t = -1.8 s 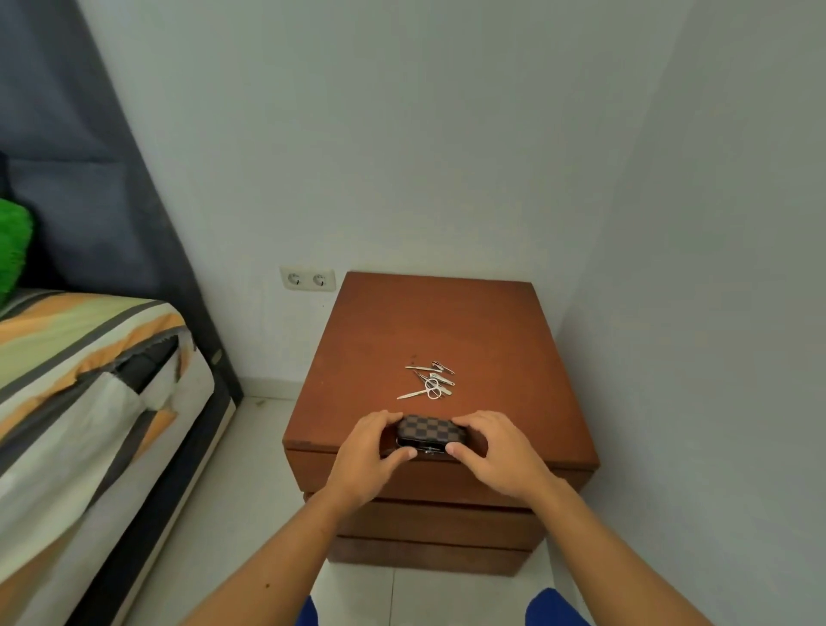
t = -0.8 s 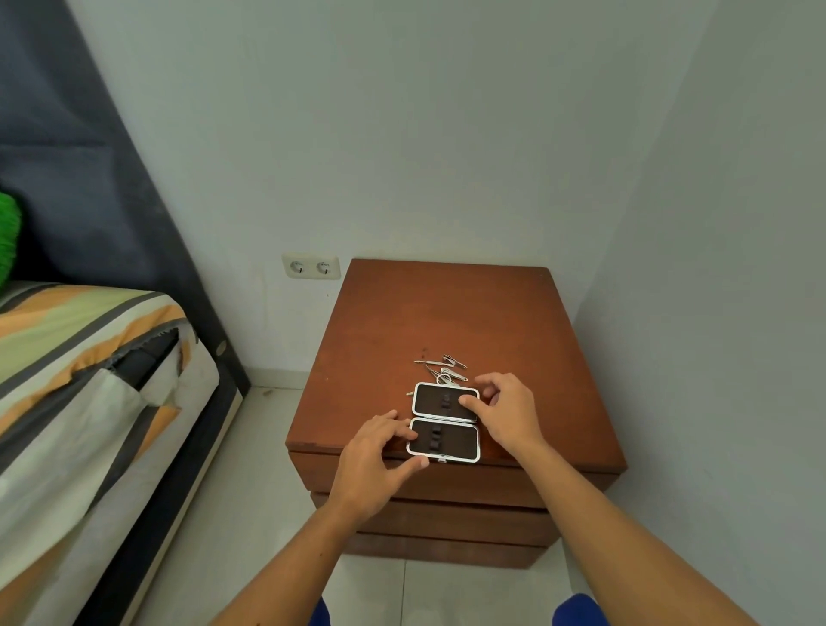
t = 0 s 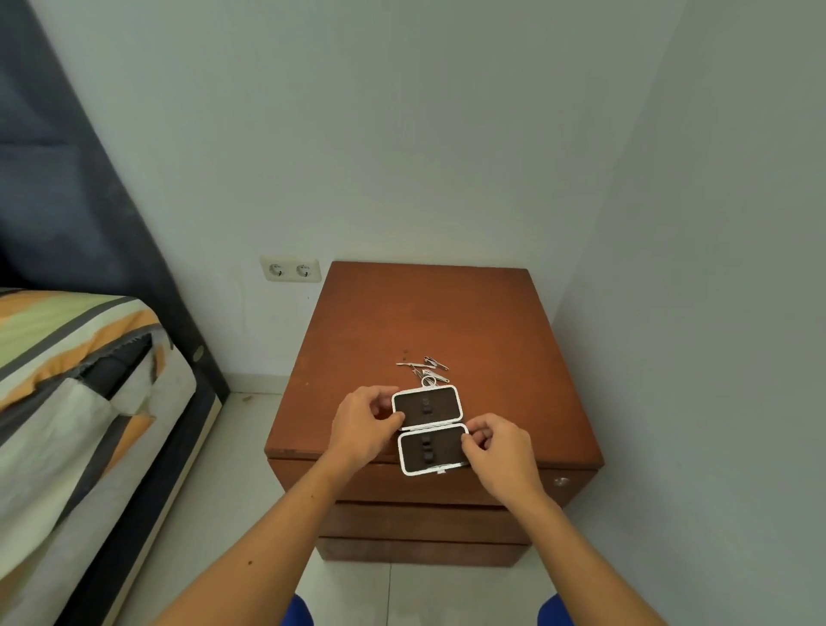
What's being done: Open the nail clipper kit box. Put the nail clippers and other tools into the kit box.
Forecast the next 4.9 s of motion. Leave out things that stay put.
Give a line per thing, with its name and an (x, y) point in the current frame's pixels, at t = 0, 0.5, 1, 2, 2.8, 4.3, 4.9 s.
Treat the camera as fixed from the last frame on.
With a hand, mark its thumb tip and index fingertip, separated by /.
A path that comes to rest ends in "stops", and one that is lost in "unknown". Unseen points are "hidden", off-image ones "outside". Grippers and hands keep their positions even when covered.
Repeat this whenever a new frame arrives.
small steel scissors: (429, 381) (429, 381) (429, 381) hidden (450, 406) (442, 423) (444, 426)
left hand: (399, 415)/(401, 395) (412, 469)/(386, 463) (410, 461)/(385, 456) (403, 459)/(386, 450) (403, 458)/(390, 441) (402, 455)/(389, 407) (402, 454)/(389, 406)
right hand: (465, 437)/(463, 437) (447, 408)/(440, 408) (439, 401)/(443, 398) (453, 369)/(456, 370) (448, 388)/(445, 387) (442, 450)/(438, 419) (437, 368)/(434, 368)

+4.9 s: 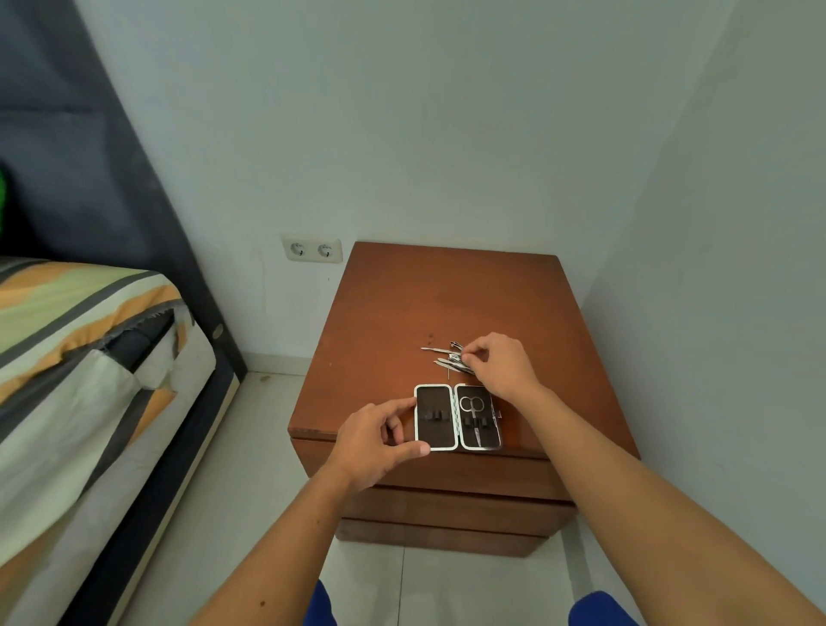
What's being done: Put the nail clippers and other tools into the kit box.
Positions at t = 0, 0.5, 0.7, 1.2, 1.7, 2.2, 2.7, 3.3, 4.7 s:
steel nail clipper: (460, 358) (475, 337) (470, 376) (466, 396) (466, 416) (468, 420) stops
slanted steel nail clipper: (457, 346) (457, 346) (457, 346) (457, 346) (457, 346) (457, 346) (457, 346) (467, 341) (489, 417)
right hand: (464, 353)/(461, 354) (476, 348)/(474, 328) (472, 383)/(468, 366) (466, 397)/(467, 384) (463, 424)/(466, 404) (469, 441)/(469, 408) (471, 339)/(464, 337) (461, 349)/(469, 343) (481, 434)/(477, 408)

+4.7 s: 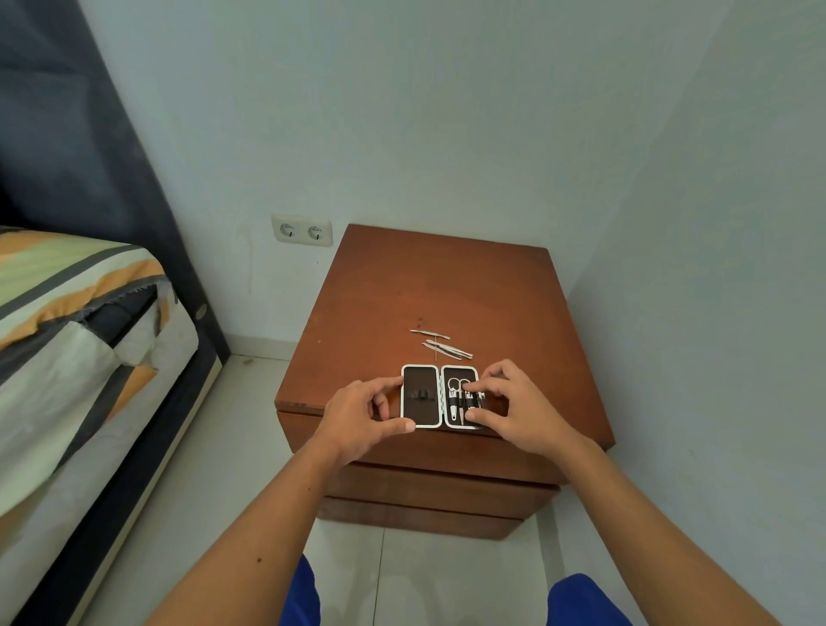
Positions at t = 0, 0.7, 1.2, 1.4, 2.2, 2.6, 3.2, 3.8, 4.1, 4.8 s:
slim steel nail file: (449, 347) (438, 340) (430, 349) (423, 362) (423, 394) stops
flat steel tweezers: (441, 351) (441, 351) (441, 351) (441, 351) (441, 351) (441, 351) (444, 356) (451, 354) (442, 367) (433, 390)
right hand: (467, 416)/(464, 390) (450, 344)/(449, 346) (426, 361)/(426, 329) (419, 365)/(423, 342) (419, 408)/(422, 366) (439, 365)/(439, 352) (457, 350)/(456, 358) (468, 346)/(463, 336) (452, 351)/(448, 346) (427, 407)/(427, 365)

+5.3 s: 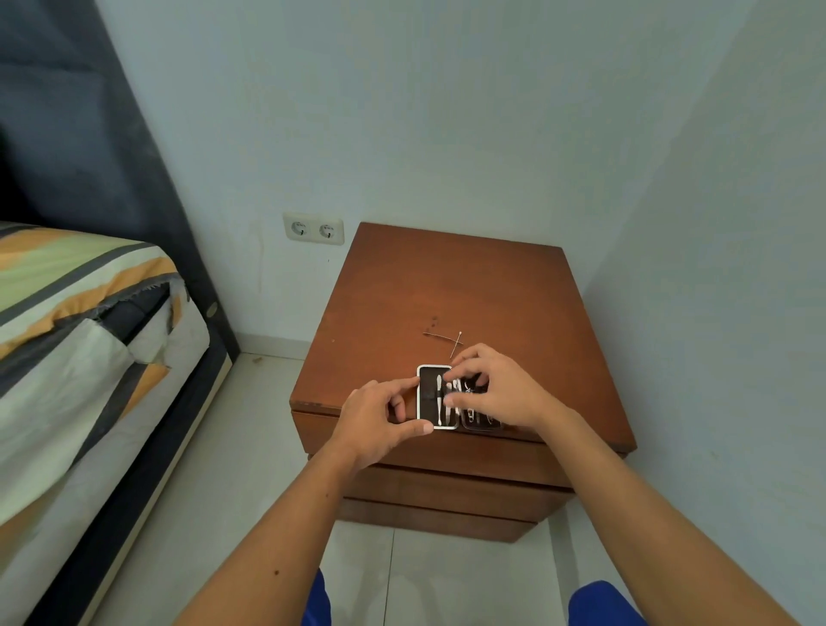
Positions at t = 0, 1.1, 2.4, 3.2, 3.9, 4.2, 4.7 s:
thin steel ear pick: (456, 345) (453, 346) (452, 341) (435, 383) (433, 385) (437, 402) (438, 406)
right hand: (446, 398)/(445, 382) (450, 350)/(451, 328) (449, 345)/(449, 340) (439, 375)/(432, 379) (433, 385)/(428, 359) (429, 394)/(427, 361) (430, 401)/(428, 386)

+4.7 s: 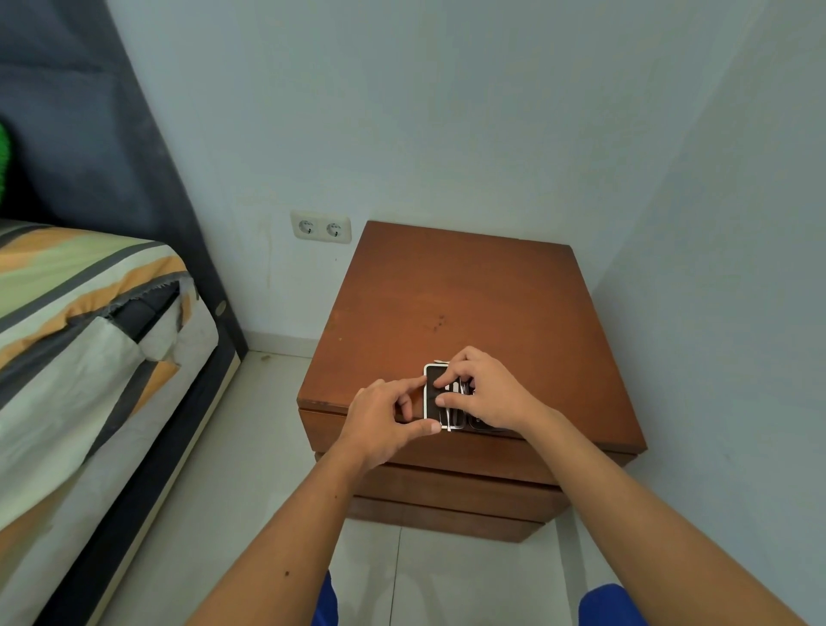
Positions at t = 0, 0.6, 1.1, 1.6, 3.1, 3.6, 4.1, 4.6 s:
slim steel cuticle pusher: (441, 361) (441, 361) (441, 361) (441, 361) (450, 355) (455, 328) (439, 341) (436, 360)
right hand: (437, 401)/(435, 385) (440, 405)/(437, 383) (436, 409)/(436, 383) (438, 415)/(434, 382) (458, 358)/(459, 360) (462, 342)/(453, 313) (441, 354)/(440, 329) (430, 371)/(433, 348)

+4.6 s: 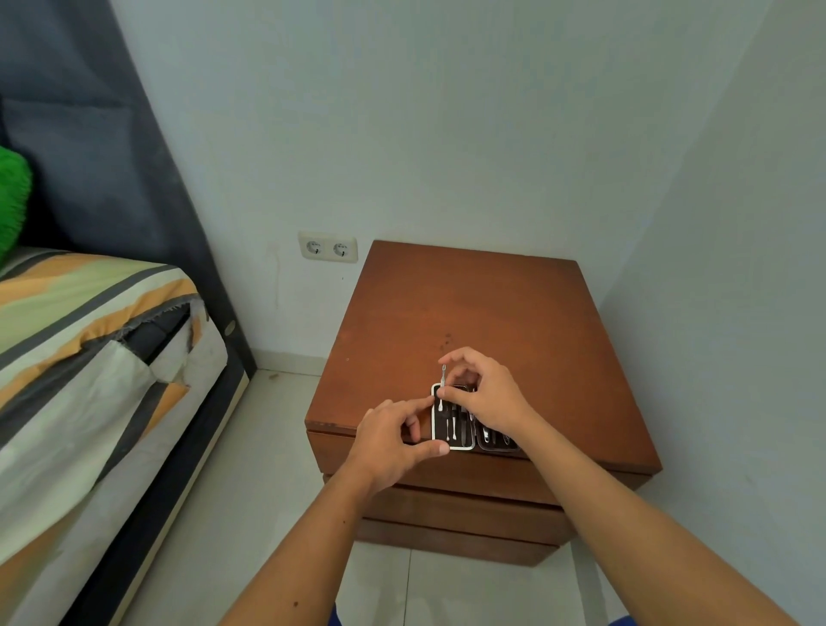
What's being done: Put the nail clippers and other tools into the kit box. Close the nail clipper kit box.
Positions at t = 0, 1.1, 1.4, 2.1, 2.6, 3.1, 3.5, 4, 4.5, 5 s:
slim steel cuticle pusher: (443, 386) (450, 412) (493, 412) (493, 412) (493, 412) (493, 412) hidden hidden hidden hidden
left hand: (450, 438)/(435, 388) (451, 439)/(435, 388) (450, 441)/(434, 388) (447, 394)/(439, 389) (433, 378)/(438, 364) (421, 376)/(441, 369) (420, 401)/(434, 382) (452, 419)/(448, 401) (452, 423)/(447, 406) (326, 404)/(298, 393)
right hand: (438, 390)/(441, 367) (434, 427)/(436, 389) (476, 393)/(474, 368) (528, 439)/(521, 413) (487, 449)/(503, 433) (498, 384)/(496, 375) (512, 407)/(510, 399) (484, 426)/(485, 410) (484, 429)/(482, 414) (606, 455)/(666, 452)

